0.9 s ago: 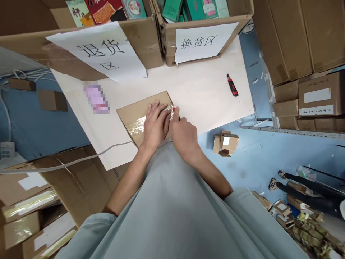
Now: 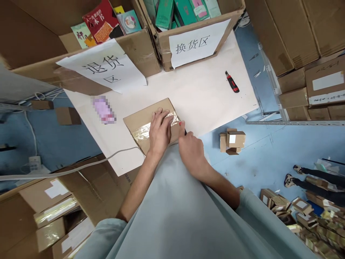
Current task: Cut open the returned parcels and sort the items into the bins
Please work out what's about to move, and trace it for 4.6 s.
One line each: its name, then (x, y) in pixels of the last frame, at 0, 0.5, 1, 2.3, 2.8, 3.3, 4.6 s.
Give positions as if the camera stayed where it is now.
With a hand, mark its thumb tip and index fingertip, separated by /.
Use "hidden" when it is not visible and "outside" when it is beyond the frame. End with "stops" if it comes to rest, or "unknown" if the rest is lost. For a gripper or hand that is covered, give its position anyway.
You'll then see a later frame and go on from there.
taped brown cardboard parcel box: (152, 125) (151, 127) (134, 136) (158, 127) (161, 125) (162, 124) (149, 128)
red and black utility knife: (183, 128) (190, 127) (177, 120) (153, 135) (151, 133) hidden (185, 117)
left hand: (171, 121)/(174, 117) (163, 123)/(165, 117) (124, 151)/(118, 138) (145, 139)/(143, 133) (146, 139)/(142, 133) (144, 139)/(140, 134) (138, 144)/(135, 137)
right hand: (184, 139)/(181, 122) (194, 137)/(192, 123) (175, 119)/(176, 122) (153, 138)/(156, 132) (152, 134)/(156, 129) unknown

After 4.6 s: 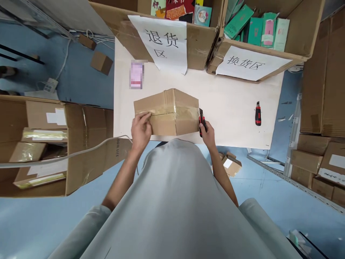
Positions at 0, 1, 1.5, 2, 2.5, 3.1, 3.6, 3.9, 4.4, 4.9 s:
taped brown cardboard parcel box: (167, 113) (187, 111) (184, 110) (186, 114) (189, 112) (189, 113) (184, 113) stops
red and black utility knife: (202, 122) (164, 122) (140, 121) (137, 123) (148, 123) (212, 123) (220, 124) (216, 123) (211, 119) (205, 133)
left hand: (149, 121)/(151, 114) (174, 100)/(173, 89) (169, 102)/(173, 93) (173, 103)/(176, 95) (173, 103)/(176, 93) (181, 103)/(181, 91) (207, 115)/(212, 113) (208, 115)/(212, 113) (207, 116)/(215, 112) (205, 118)/(213, 115)
right hand: (202, 122)/(198, 122) (188, 128)/(192, 116) (166, 131)/(171, 117) (168, 138)/(173, 121) (170, 140)/(174, 125) (215, 130)/(225, 115) (214, 132)/(219, 120) (211, 133)/(214, 119) (209, 135)/(214, 116) (208, 149)/(213, 128)

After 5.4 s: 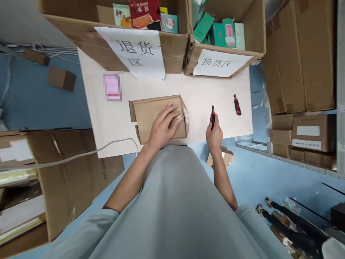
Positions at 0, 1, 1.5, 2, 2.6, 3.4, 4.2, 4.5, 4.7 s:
taped brown cardboard parcel box: (159, 119) (148, 121) (166, 120) (166, 120) (166, 116) (165, 115) (161, 118) stops
red and black utility knife: (212, 118) (202, 120) stops
translucent white wrapping bag: hidden hidden hidden hidden (166, 107) (166, 107) (166, 107) (176, 110) (174, 117)
left hand: (180, 120)/(181, 114) (124, 134)/(125, 122) (136, 127)/(139, 124) (146, 128)/(143, 130) (153, 141)/(151, 125) (162, 131)/(163, 124) (174, 115)/(172, 101) (174, 108)/(179, 107) (181, 114)/(182, 114)
right hand: (211, 125)/(215, 115) (184, 121)/(182, 122) (192, 121)/(193, 122) (191, 119)/(190, 122) (186, 94)/(188, 95) (174, 124)/(177, 112) (187, 131)/(193, 112) stops

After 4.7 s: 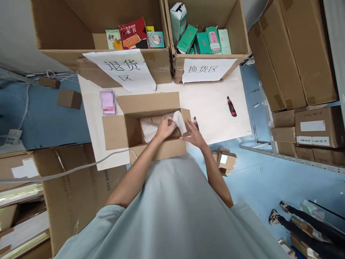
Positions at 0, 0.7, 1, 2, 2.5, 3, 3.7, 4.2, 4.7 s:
taped brown cardboard parcel box: (151, 127) (152, 127) (146, 132) (154, 127) (154, 127) (153, 128) (145, 104) (136, 103) (136, 103)
pink paperback book: hidden (171, 125) (176, 110) (215, 117) (211, 117) (200, 118) (200, 118) (208, 118) (210, 118)
translucent white wrapping bag: (163, 126) (169, 126) (163, 117) (216, 121) (210, 121) (202, 123) (202, 123) (206, 122) (204, 131)
left hand: (173, 121)/(174, 121) (163, 126)/(164, 122) (152, 119)/(150, 106) unknown
right hand: (178, 138)/(183, 120) (183, 133)/(184, 120) (184, 136)/(184, 118) (215, 120)/(215, 118) (209, 124)/(211, 121) (180, 130)/(182, 125) (190, 113)/(190, 111) (206, 127)/(213, 122) (203, 131)/(201, 132)

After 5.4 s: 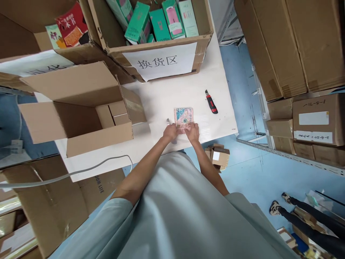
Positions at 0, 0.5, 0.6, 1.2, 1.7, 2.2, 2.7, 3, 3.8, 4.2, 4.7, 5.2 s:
pink paperback book: (184, 119) (186, 120) (186, 120) (140, 110) (117, 100) (104, 112) (104, 110) (131, 111) (136, 116) (140, 115) (146, 113) (145, 111)
left hand: (179, 130)/(177, 128) (180, 127)/(179, 126) (179, 127)/(176, 127) (100, 141)/(105, 138) (73, 154)/(92, 144) outside/(13, 157) outside/(13, 144) (86, 170)/(93, 151) (36, 166)/(32, 141) (77, 165)/(98, 141) (72, 134)/(92, 129) (72, 128)/(88, 126)
right hand: (186, 129)/(188, 125) (190, 125)/(191, 123) (192, 124)/(193, 122) (146, 119)/(149, 114) (61, 137)/(82, 130) outside/(22, 149) outside/(52, 122) (50, 159)/(80, 148) (41, 157)/(72, 141) (53, 158)/(74, 140) (94, 129)/(107, 126) (94, 122)/(109, 124)

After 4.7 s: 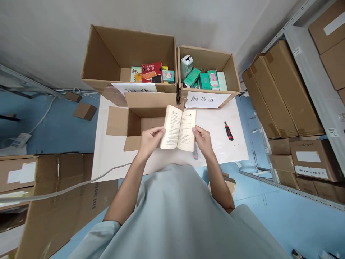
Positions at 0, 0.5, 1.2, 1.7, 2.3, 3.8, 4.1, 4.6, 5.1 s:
taped brown cardboard parcel box: (143, 122) (143, 122) (143, 122) (143, 122) (143, 122) (152, 123) (159, 117) (236, 162) (261, 221)
pink paperback book: (179, 129) (177, 128) (157, 61) (147, 78) (147, 78) (147, 78) (147, 78) (147, 78) hidden
translucent white wrapping bag: (192, 157) (192, 157) (192, 157) (192, 157) (208, 148) (150, 126) (153, 120) (233, 163) (259, 215)
left hand: (169, 129)/(168, 130) (161, 127)/(161, 128) (146, 67)/(151, 56) (197, 153)/(202, 151) (209, 147)/(211, 143) (115, 129)/(115, 129) (116, 118)/(119, 118) (210, 145)/(209, 140) (259, 208)/(249, 196)
right hand: (192, 127)/(185, 129) (188, 124)/(183, 128) (155, 61)/(158, 53) (204, 140)/(207, 138) (208, 145)/(207, 145) (178, 123)/(182, 124) (189, 124)/(187, 127) (267, 210)/(255, 206) outside/(264, 255)

